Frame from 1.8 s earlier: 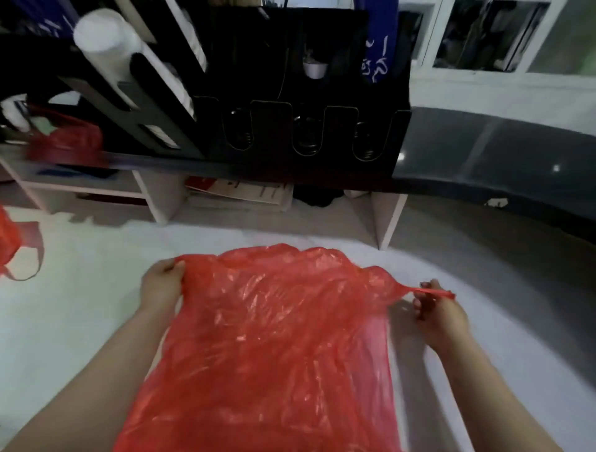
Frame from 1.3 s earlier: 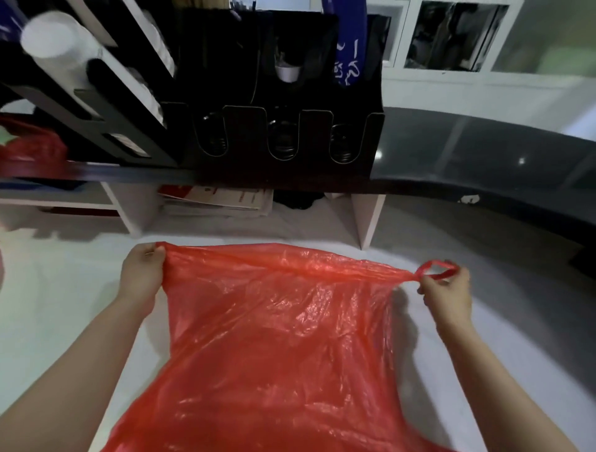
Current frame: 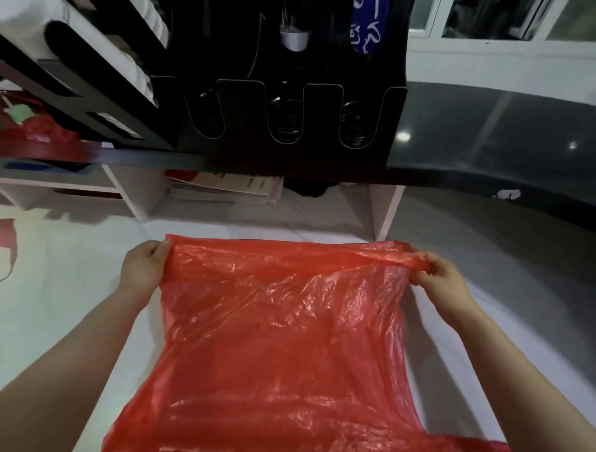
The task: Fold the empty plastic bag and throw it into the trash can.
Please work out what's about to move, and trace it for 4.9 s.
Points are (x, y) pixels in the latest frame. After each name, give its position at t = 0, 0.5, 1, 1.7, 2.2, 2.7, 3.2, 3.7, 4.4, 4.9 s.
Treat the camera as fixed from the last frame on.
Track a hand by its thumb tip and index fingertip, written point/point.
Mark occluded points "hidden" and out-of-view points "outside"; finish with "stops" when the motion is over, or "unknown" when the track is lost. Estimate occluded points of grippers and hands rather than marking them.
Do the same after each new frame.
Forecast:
empty red plastic bag: (282, 349) (270, 350) (266, 339) (265, 339) (267, 331) (267, 332) (270, 344) (264, 353) (249, 331) (243, 324)
left hand: (168, 237)/(164, 263) (182, 239)/(181, 257) (185, 244)/(189, 248) (179, 243)/(174, 271) (185, 241)/(180, 237) (226, 272)/(229, 246) (204, 284)/(201, 256) (149, 350)/(154, 325) (97, 392)/(103, 378) (91, 387)/(101, 392)
right hand: (409, 278)/(402, 263) (407, 291)/(403, 293) (390, 296)/(363, 283) (364, 277)/(374, 288) (363, 259)/(365, 249) (294, 283)/(308, 254) (342, 282)/(364, 263) (199, 294)/(200, 266) (182, 265)/(186, 243) (182, 250)/(180, 244)

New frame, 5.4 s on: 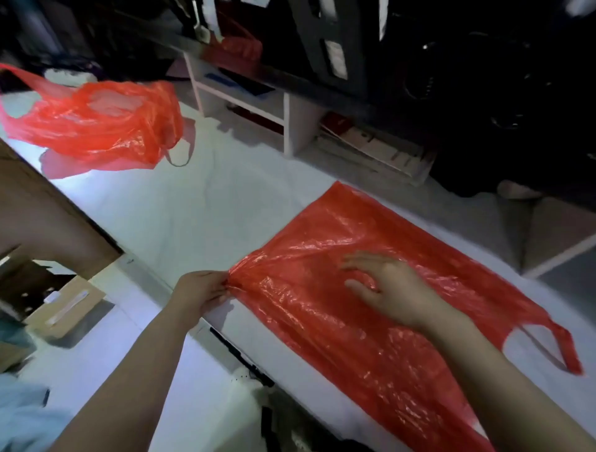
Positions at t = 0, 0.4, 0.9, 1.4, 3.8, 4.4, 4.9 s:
empty red plastic bag: (368, 312) (369, 305) (368, 325) (361, 335) (387, 358) (394, 351) (402, 357)
left hand: (228, 276)/(230, 282) (229, 277)/(230, 277) (223, 297)/(227, 294) (220, 278)/(217, 282) (252, 282)/(254, 286) (259, 320)/(241, 334) (250, 327)/(257, 326)
right hand: (343, 282)/(336, 265) (502, 432)/(504, 412) outside outside outside (535, 447)/outside outside

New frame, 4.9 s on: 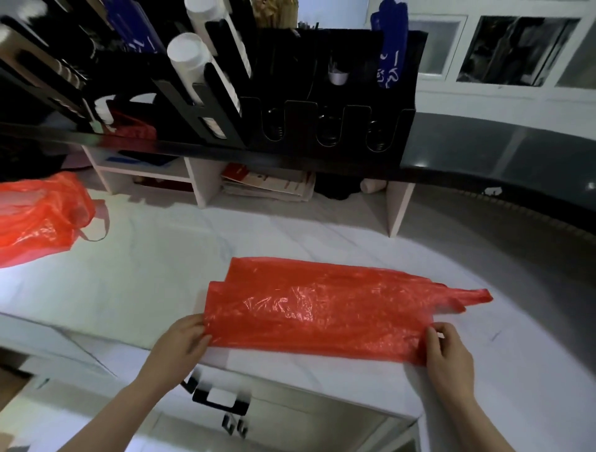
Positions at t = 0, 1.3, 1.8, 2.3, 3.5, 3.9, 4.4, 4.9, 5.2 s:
empty red plastic bag: (324, 309) (308, 319) (310, 321) (305, 317) (307, 314) (316, 316) (313, 306) (262, 283) (296, 278)
left hand: (204, 341)/(210, 337) (197, 332)/(194, 334) (213, 320)/(199, 307) (248, 319)/(233, 290) (255, 315)/(237, 290) (266, 296)/(252, 272) (258, 291)/(248, 265) (212, 303)/(189, 288) (241, 328)/(240, 309)
right hand: (431, 330)/(425, 336) (417, 331)/(412, 338) (415, 332)/(414, 339) (410, 308)/(404, 326) (360, 279)/(373, 264) (385, 278)/(401, 266) (380, 271)/(398, 255) (332, 287)/(341, 263) (311, 322)/(317, 290)

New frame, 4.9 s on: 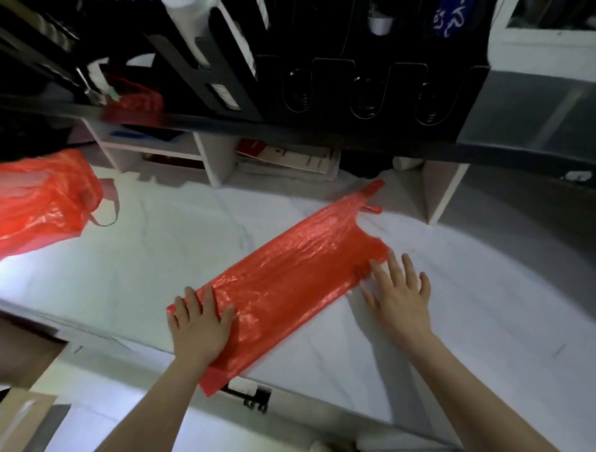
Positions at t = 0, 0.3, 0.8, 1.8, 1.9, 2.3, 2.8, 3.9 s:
empty red plastic bag: (284, 280) (324, 276) (332, 321) (346, 296) (345, 296) (343, 301) (344, 301) (343, 310)
left hand: (230, 300)/(205, 282) (262, 331)/(260, 308) (257, 388)/(277, 384) (299, 372)/(287, 389) (297, 370)/(285, 387) (301, 367)/(287, 386) (319, 423)/(331, 373) (295, 361)/(288, 330)
right hand: (364, 287)/(374, 257) (341, 329)/(347, 291) outside/(350, 381) (402, 377)/(403, 382) (407, 372)/(408, 384) (400, 373)/(407, 391) (338, 417)/(346, 358) (393, 373)/(402, 358)

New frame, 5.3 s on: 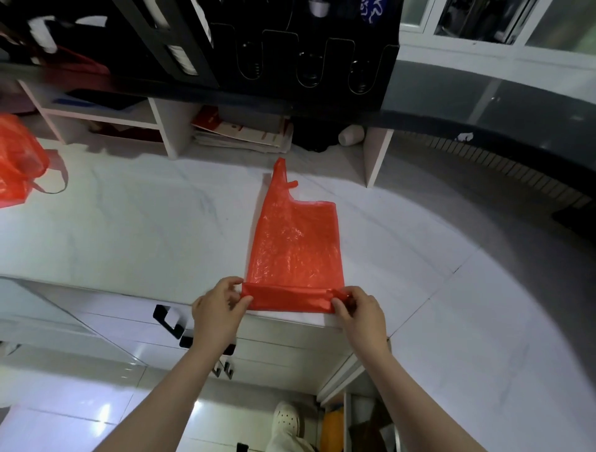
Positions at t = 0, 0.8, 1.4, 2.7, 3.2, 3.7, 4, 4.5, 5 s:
empty red plastic bag: (296, 253) (296, 260) (299, 263) (302, 269) (297, 275) (294, 280) (292, 289) (291, 297) (288, 304)
left hand: (251, 294)/(244, 280) (255, 324)/(254, 298) (254, 295)/(243, 300) (259, 298)/(261, 284) (252, 297)/(244, 306) (260, 307)/(256, 288) (252, 308)/(245, 309) (260, 324)/(253, 294) (256, 305)/(238, 308)
right hand: (333, 297)/(335, 291) (322, 328)/(333, 295) (336, 299)/(345, 302) (339, 298)/(343, 289) (335, 304)/(339, 307) (324, 322)/(337, 297) (332, 310)/(339, 312) (324, 334)/(334, 307) (332, 292)/(343, 306)

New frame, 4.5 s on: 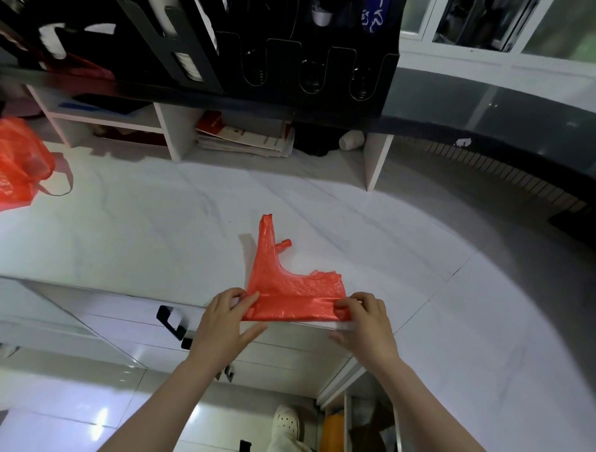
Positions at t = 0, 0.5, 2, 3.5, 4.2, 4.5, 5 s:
empty red plastic bag: (293, 298) (290, 306) (302, 262) (300, 205) (309, 220) (310, 212) (281, 202)
left hand: (263, 325)/(256, 296) (259, 306)/(241, 309) (249, 270)/(268, 257) (255, 223)/(259, 203) (277, 233)/(275, 213) (265, 209)/(264, 198) (121, 205)/(127, 195)
right hand: (326, 335)/(335, 309) (333, 294)/(344, 307) (347, 280)/(341, 273) (328, 209)/(328, 209) (291, 237)/(281, 216) (294, 215)/(287, 201) (192, 173)/(185, 165)

